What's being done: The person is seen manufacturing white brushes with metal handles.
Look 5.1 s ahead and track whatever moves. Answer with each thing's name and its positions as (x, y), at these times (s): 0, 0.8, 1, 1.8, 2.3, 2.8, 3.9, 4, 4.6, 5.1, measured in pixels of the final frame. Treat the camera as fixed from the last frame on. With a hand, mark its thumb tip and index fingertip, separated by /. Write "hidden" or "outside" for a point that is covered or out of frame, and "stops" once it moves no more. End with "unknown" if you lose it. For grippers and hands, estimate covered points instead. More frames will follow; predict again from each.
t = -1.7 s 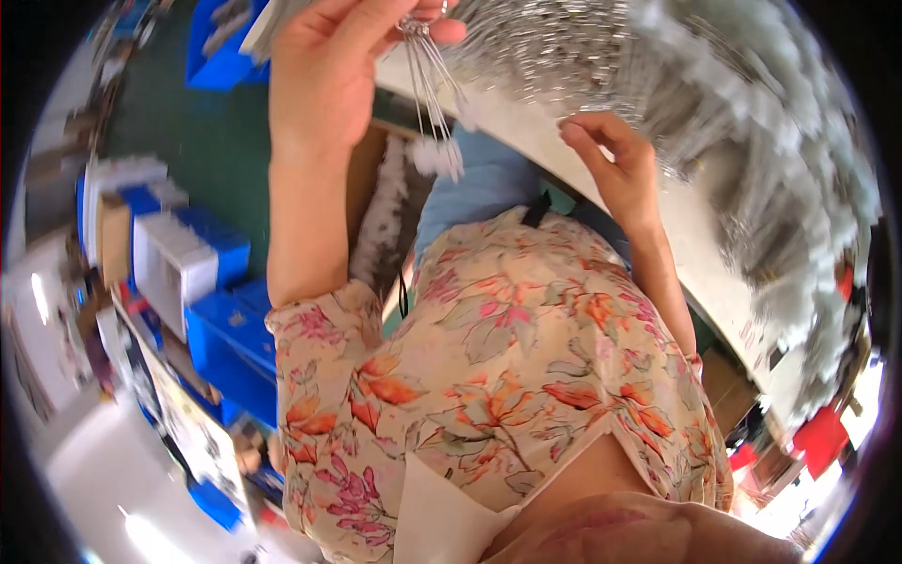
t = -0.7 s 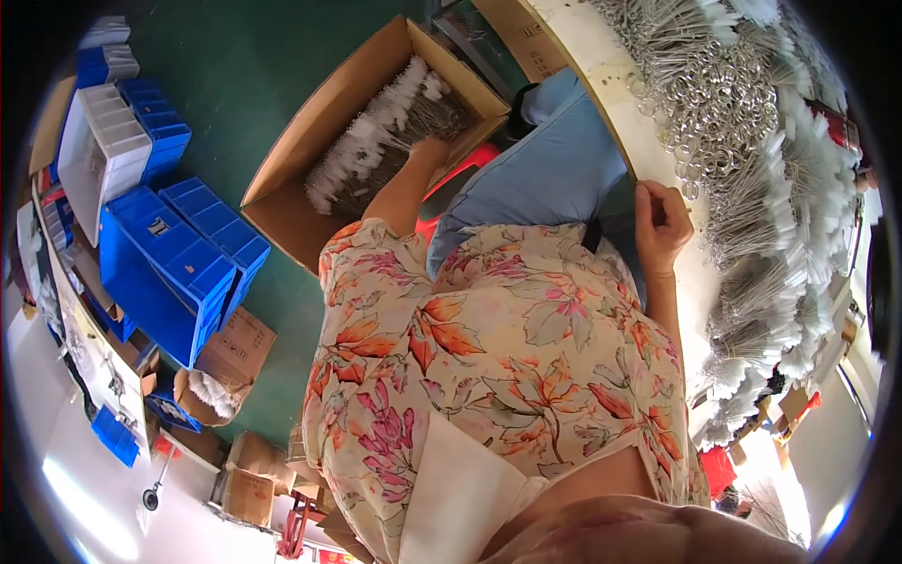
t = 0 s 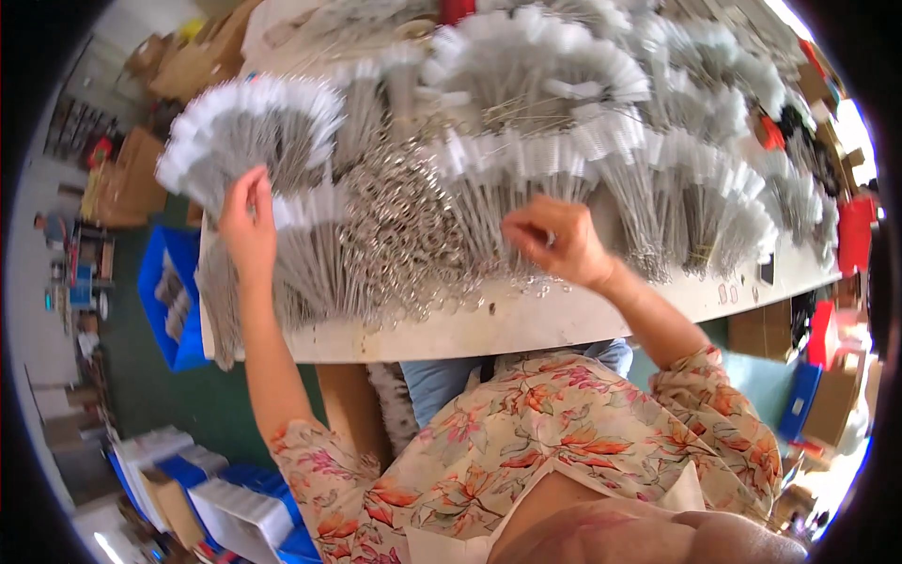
bunch of white brushes with wire handles: hidden hidden hidden (624, 39) (661, 11) hidden (576, 72) (477, 162) (599, 272) (519, 356)
left hand: (255, 193)/(252, 183) (232, 124)/(229, 125) (290, 97)/(286, 105) (256, 89)/(254, 98) (335, 216)/(336, 221) (327, 288)/(342, 281) (458, 236)/(458, 207) (477, 228)/(480, 201) (522, 309)/(525, 289) (506, 355)/(501, 343)
right hand: (512, 233)/(507, 226) (471, 49)/(481, 49) (477, 41)/(484, 44) (606, 64)/(605, 56) (654, 16)/(659, 27) (692, 35)/(688, 37) (559, 103)/(522, 111) (471, 193)/(452, 200) (565, 227)/(555, 239) (514, 347)/(518, 355)

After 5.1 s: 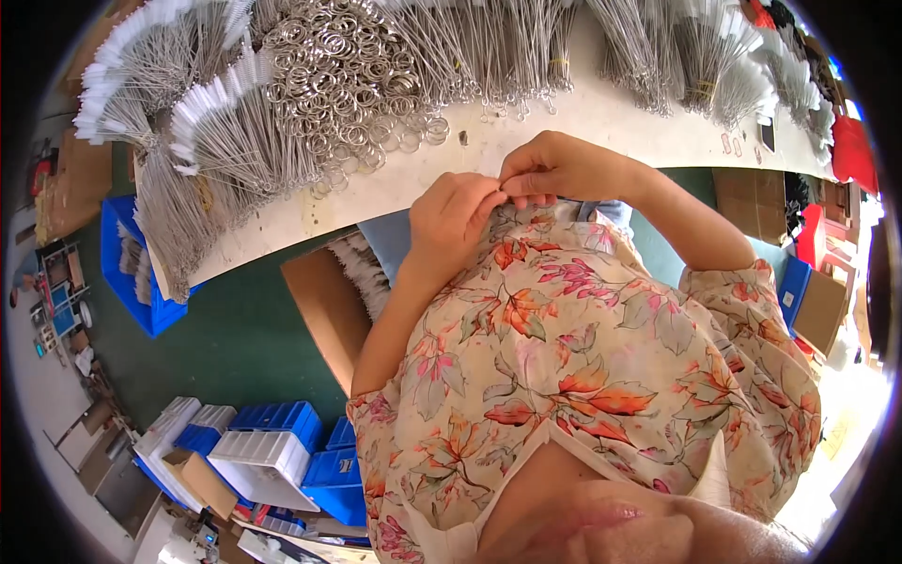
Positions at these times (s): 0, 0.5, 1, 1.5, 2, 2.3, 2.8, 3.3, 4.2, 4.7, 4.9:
bunch of white brushes with wire handles: (519, 195) (501, 146) (494, 163) (539, 196) (494, 135) (457, 162) (585, 90) (582, 92) (587, 80) (463, 125) (457, 131)
metal ring: hidden hidden hidden (413, 139) (399, 122) (433, 129) (444, 144) (451, 150) (456, 153) (455, 120) (448, 124)
left hand: (503, 193)/(497, 178) (477, 177)/(464, 158) (471, 170)/(463, 173) (493, 207)/(493, 196) (389, 130)/(389, 137) (402, 123)/(420, 117) (435, 154)/(433, 116) (445, 161)/(439, 127) (453, 163)/(437, 117) (442, 148)/(426, 100) (428, 138)/(418, 91)
right hand: (511, 184)/(515, 195) (504, 142)/(490, 145) (493, 141)/(489, 148) (541, 182)/(545, 188) (495, 132)/(491, 131) (468, 157)/(458, 149) (486, 165)/(472, 156) (492, 172)/(478, 164) (495, 174)/(484, 166) (469, 118)/(454, 125) (466, 121)/(457, 127)

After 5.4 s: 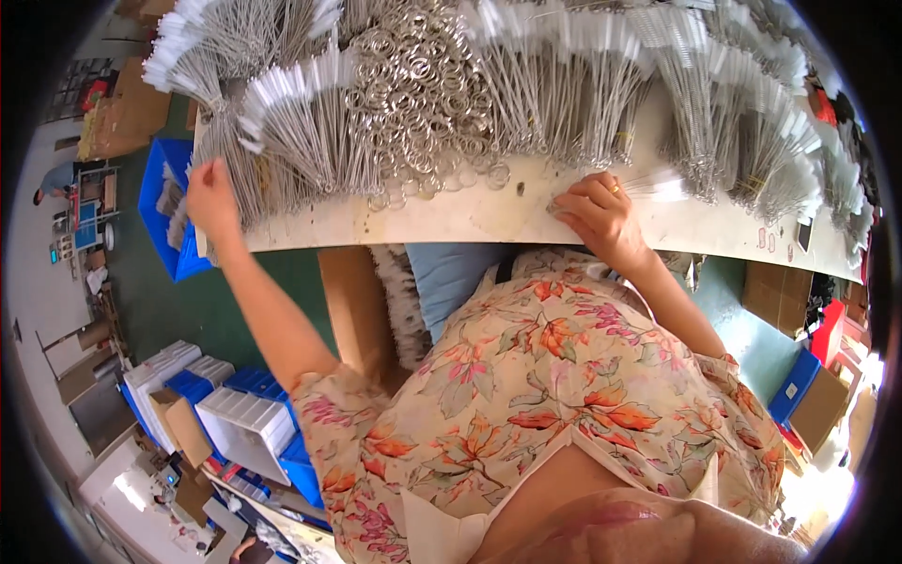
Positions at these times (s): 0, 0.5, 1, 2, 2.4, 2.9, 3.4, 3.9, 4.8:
bunch of white brushes with wire handles: (634, 189) (619, 188) (619, 188) (619, 188) (619, 188) (619, 188) (619, 188) (619, 188) (595, 180)
metal ring: (554, 210) (553, 201) (553, 201) (553, 201) (553, 201) (553, 201) (553, 201) (553, 201) (528, 188)
bunch of thin white brushes with wire handles: hidden hidden hidden (815, 169) (813, 190) (793, 134) (574, 208) (561, 177) (760, 276)
left hand: (230, 161)/(225, 165) (242, 162)/(242, 166) (267, 139)/(267, 152) (310, 90)/(324, 77) (363, 98)/(379, 95) (559, 126)/(573, 106) (594, 168)/(607, 153) (582, 231)/(590, 122) (525, 197)/(510, 186)
right hand: (567, 207)/(565, 196) (513, 47)/(525, 39) (713, 44)/(696, 39) (845, 171)/(836, 161) (796, 172)/(799, 178) (776, 123)/(755, 98) (620, 96)/(587, 97) (567, 178)/(555, 188) (704, 218)/(705, 213)

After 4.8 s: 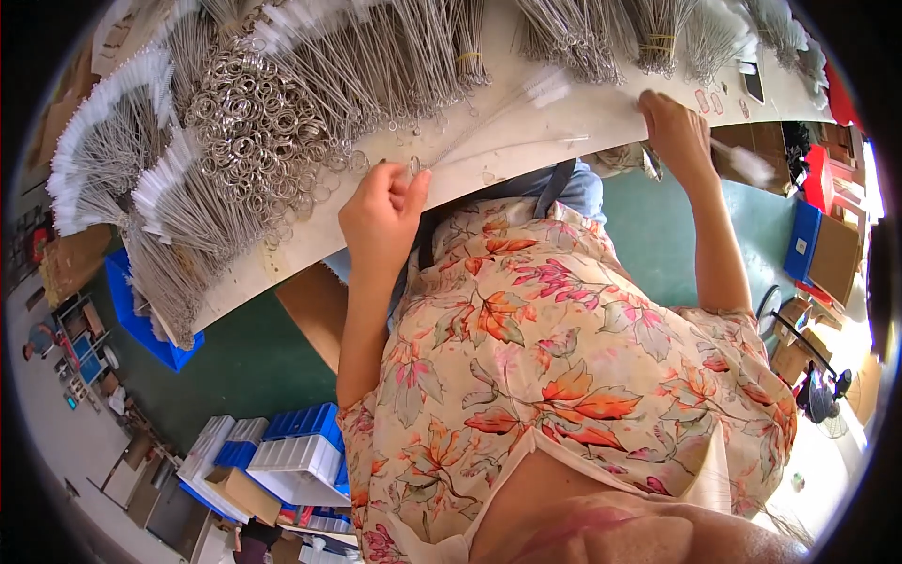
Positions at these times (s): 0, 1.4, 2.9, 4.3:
bunch of white brushes with wire handles: (493, 120) (405, 193) (416, 184) (373, 144)
metal ring: (414, 169) (375, 168) (340, 144) (302, 78)
bunch of thin white brushes with wire handles: (726, 152) (379, 169) (397, 144) (379, 141)
left hand: (421, 176)/(401, 172) (358, 197)/(306, 156) (316, 169)/(293, 121) (258, 93)/(275, 77)
right hand: (637, 109)/(637, 103) (377, 162)/(364, 169) (351, 130)/(339, 114) (322, 91)/(333, 89)

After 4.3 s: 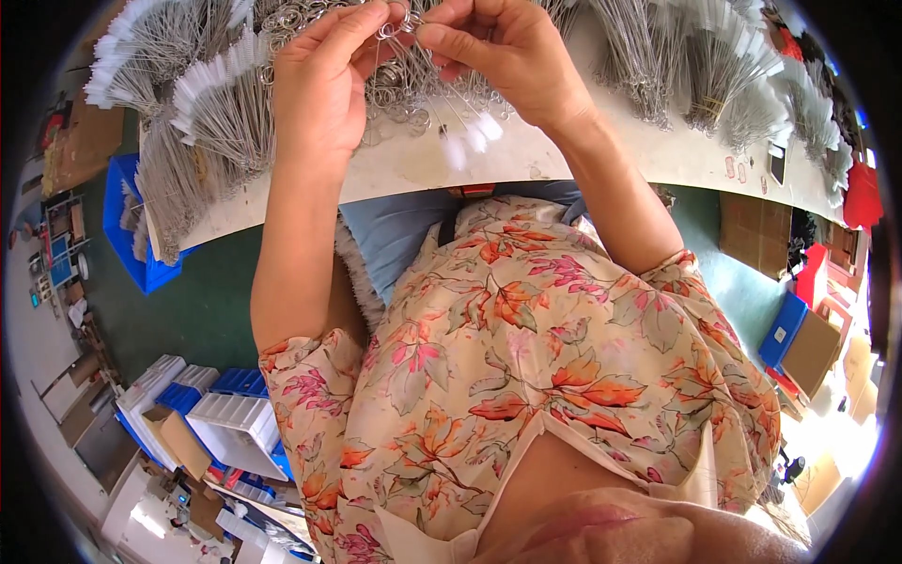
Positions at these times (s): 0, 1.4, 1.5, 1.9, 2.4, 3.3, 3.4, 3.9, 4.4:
bunch of white brushes with wire handles: (444, 99) (482, 91) (480, 92) (464, 116) (416, 126) (317, 347) (353, 341) (408, 323) hidden
metal ring: (396, 20) hidden hidden (416, 37) (375, 63) hidden hidden hidden hidden
bunch of thin white brushes with wire handles: (454, 96) (482, 91) (480, 92) (464, 116) (416, 126) (317, 347) (353, 341) (408, 323) hidden
left hand: (360, 11)/(379, 5) (440, 112)/(434, 105) (430, 118)/(431, 112) (400, 122)/(407, 116) (398, 155)/(388, 133) (327, 300)/(329, 294) (361, 302)/(363, 297) (426, 296)/(424, 294) (342, 307)/(341, 307)
right hand: (424, 31)/(432, 34) outside/(432, 0) outside (421, 5)/(424, 18) (383, 45)/(382, 55) (317, 217)/(334, 193) (346, 195)/(365, 177) (389, 162)/(399, 158) (368, 207)/(379, 198)

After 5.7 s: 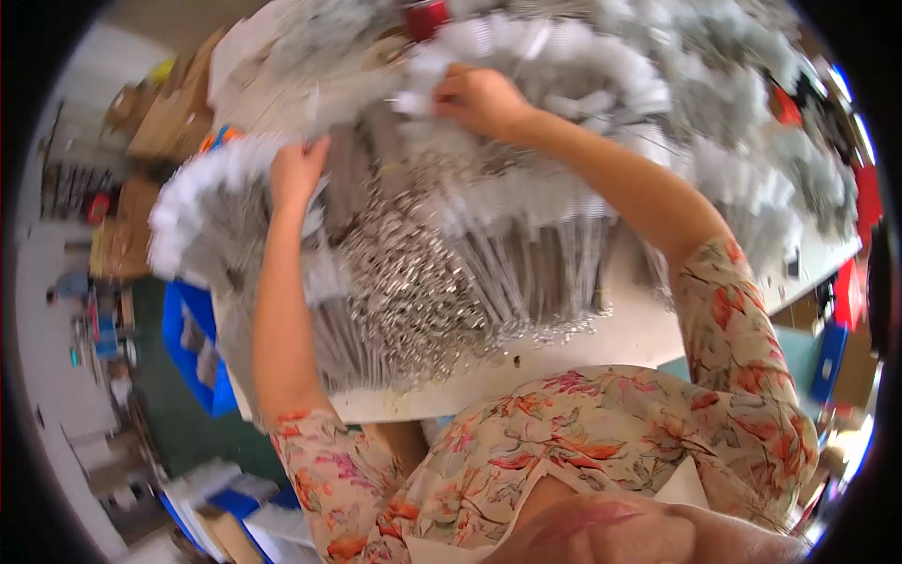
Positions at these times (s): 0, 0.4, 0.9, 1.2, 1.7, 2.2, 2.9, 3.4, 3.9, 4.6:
bunch of white brushes with wire handles: hidden hidden (684, 48) (673, 57) (648, 78) (680, 11) (647, 67) (722, 28) (466, 256) (471, 383)
left hand: (321, 141)/(313, 158) (315, 168)/(309, 177) (244, 163)/(251, 157) (261, 275)/(267, 257) (293, 398)/(311, 382) (337, 386)/(355, 372) (353, 407)/(368, 394) (363, 389)/(378, 377) (455, 303)/(451, 284) (461, 339)/(448, 345)
right hand: (441, 108)/(439, 103) outside (680, 64)/(684, 64) (729, 6)/(730, 8) (650, 100)/(651, 87) (701, 26)/(714, 29) (648, 90)/(649, 75) (705, 6)/(706, 17) (441, 274)/(432, 287) (465, 296)/(445, 310)

